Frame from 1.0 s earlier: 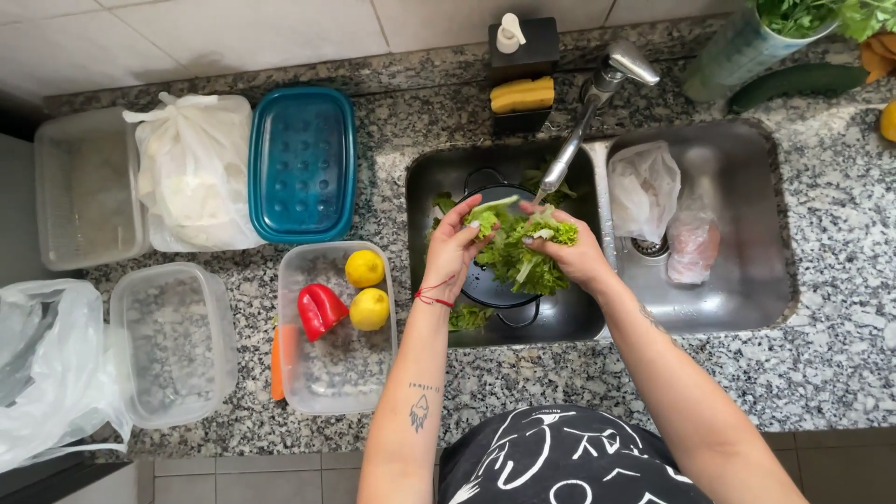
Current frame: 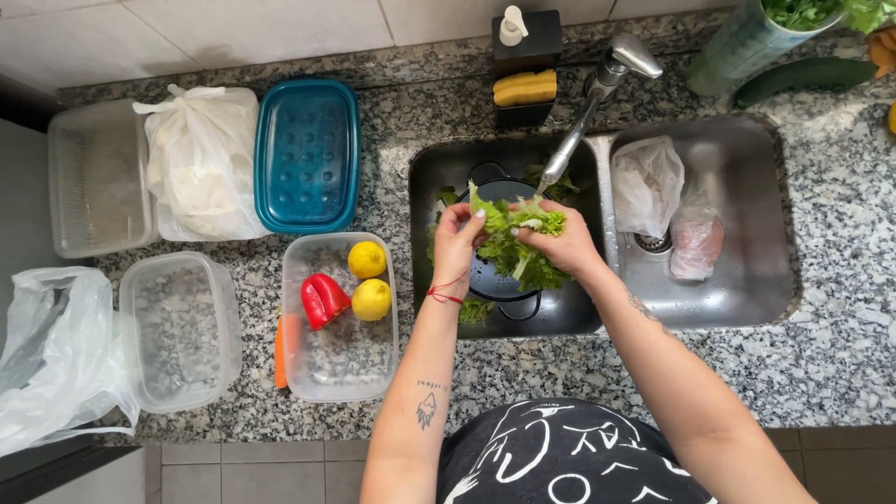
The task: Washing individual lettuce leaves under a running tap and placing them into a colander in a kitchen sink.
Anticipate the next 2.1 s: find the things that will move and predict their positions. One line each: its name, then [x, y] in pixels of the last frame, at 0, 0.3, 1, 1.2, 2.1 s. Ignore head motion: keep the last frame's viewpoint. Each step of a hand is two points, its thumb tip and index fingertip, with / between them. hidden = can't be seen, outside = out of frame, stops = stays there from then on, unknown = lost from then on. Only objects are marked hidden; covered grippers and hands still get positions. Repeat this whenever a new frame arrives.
bunch of green lettuce leaves: [521, 241] [524, 239] [516, 236] [528, 227] [600, 204]
small pale lettuce piece: hidden [501, 202] [428, 177] [447, 270] hidden
left hand: [481, 212]/[474, 208] [503, 216]/[500, 211] [444, 186]/[443, 185] [439, 274]/[431, 275] [504, 239]/[496, 221]
right hand: [503, 231]/[515, 211] [511, 238]/[521, 209] [501, 225]/[510, 198] [543, 194]/[554, 185] [592, 182]/[606, 171]

